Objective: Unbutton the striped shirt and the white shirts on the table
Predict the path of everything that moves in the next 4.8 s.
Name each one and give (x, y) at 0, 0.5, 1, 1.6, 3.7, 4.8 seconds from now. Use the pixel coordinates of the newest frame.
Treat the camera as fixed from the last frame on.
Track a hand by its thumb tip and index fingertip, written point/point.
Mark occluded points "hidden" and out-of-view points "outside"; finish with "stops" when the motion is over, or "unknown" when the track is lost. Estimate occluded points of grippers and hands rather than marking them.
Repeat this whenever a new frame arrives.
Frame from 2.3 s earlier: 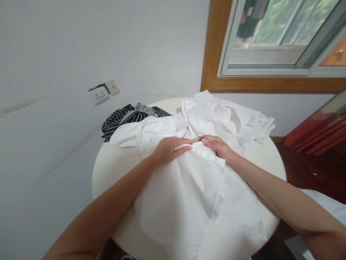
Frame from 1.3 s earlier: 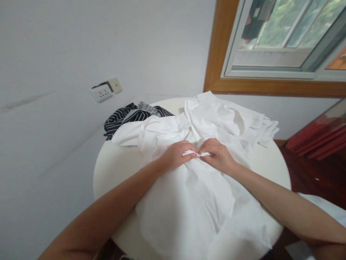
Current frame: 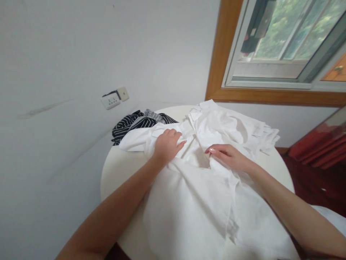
white button-up shirt: (200, 189) (199, 188) (197, 210) (200, 205) (134, 125) (117, 131)
left hand: (184, 142)/(180, 137) (174, 143)/(176, 140) unknown
right hand: (212, 150)/(207, 155) (199, 144)/(203, 135) (186, 153)/(181, 146) (209, 157)/(210, 139) (220, 136)/(216, 131) (242, 91)/(241, 101)

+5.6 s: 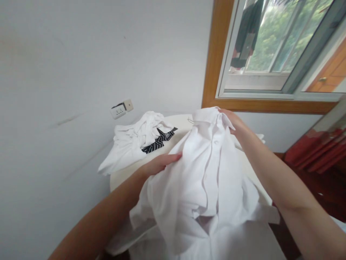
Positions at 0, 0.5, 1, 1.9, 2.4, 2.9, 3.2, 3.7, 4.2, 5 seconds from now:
white button-up shirt: (202, 168) (191, 196) (191, 194) stops

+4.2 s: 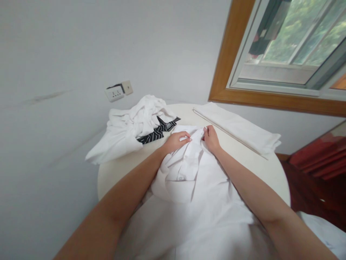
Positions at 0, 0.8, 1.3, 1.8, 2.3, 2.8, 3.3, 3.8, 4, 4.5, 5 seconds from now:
white button-up shirt: (192, 195) (192, 194) (191, 190) (192, 189) (194, 191) (194, 192) (194, 194) (193, 192) (193, 190) (195, 187) (194, 191)
left hand: (191, 140)/(190, 140) (189, 145)/(190, 145) (187, 139)/(191, 140) (189, 143)/(192, 141) (190, 139)/(190, 140) (190, 140)/(190, 142) (187, 140)/(185, 144) (181, 140)/(184, 139) (189, 145)/(192, 147) (189, 147)/(191, 146) (189, 150)/(190, 149)
right hand: (205, 128)/(205, 131) (211, 127)/(210, 130) (212, 122)/(211, 123) (213, 120)/(212, 120) (200, 134)/(192, 126) (194, 146)/(189, 137) (198, 144)/(194, 144) (201, 137)/(197, 132) (203, 133)/(200, 131) (203, 133)/(201, 132) (193, 155)/(185, 145)

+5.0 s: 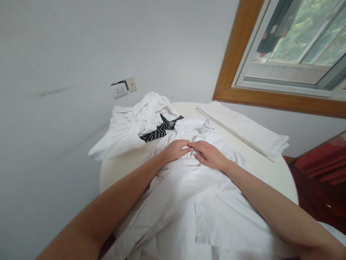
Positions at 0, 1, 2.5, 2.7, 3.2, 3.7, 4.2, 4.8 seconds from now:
white button-up shirt: (197, 191) (205, 185) (207, 179) (206, 180) (205, 181) stops
left hand: (193, 149)/(193, 148) (205, 162)/(203, 155) (191, 151)/(198, 143) (189, 150)/(200, 143) (202, 160)/(204, 156) (201, 155)/(201, 156) stops
right hand: (197, 155)/(189, 144) (210, 138)/(206, 134) (238, 142)/(232, 143) (227, 144)/(217, 140) (207, 150)/(207, 152) (207, 149)/(208, 152) (208, 152)/(212, 158) (207, 155)/(213, 161)

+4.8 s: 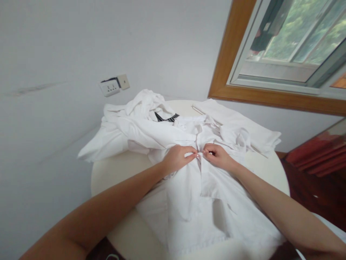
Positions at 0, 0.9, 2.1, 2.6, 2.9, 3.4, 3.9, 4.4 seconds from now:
white button-up shirt: (201, 181) (203, 183) hidden hidden hidden (116, 135) stops
white collared shirt: (242, 122) (242, 122) (242, 122) (242, 122) (242, 122) (240, 123) (241, 126) (221, 139)
left hand: (196, 155)/(196, 155) (183, 153)/(188, 142) unknown
right hand: (203, 154)/(209, 160) (209, 150)/(204, 143) (227, 131)/(220, 137) (221, 135)/(216, 142) (223, 133)/(219, 136) (241, 133)/(241, 135) (245, 125)/(240, 123) (226, 143)/(230, 151)

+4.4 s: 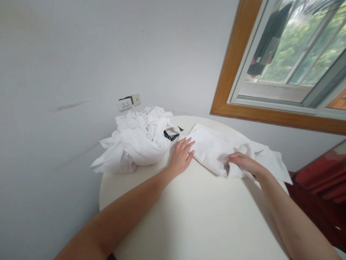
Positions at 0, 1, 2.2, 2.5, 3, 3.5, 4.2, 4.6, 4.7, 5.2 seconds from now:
white collared shirt: (222, 153) (216, 153) (203, 185) (200, 179) (201, 170) (207, 166) (220, 216) (214, 219) (214, 219) (210, 214)
folded white garment: (268, 159) (269, 159) (227, 139) (227, 137) (223, 133) stops
left hand: (193, 153)/(196, 144) (196, 156)/(199, 150) (199, 173)/(202, 159) (197, 167)/(197, 155) (191, 161)/(180, 151) (186, 148)/(185, 148) (200, 184)/(207, 176) (183, 175)/(184, 176) (182, 172)/(182, 173) (178, 143)/(177, 145)
right hand: (227, 157)/(231, 166) (228, 147)/(230, 146) (218, 147)/(220, 142) (215, 141)/(218, 137) (222, 136)/(222, 140) (254, 134)/(246, 136) (235, 169)/(223, 159) (237, 178)/(230, 170) (237, 177)/(231, 172) (243, 176)/(232, 170)

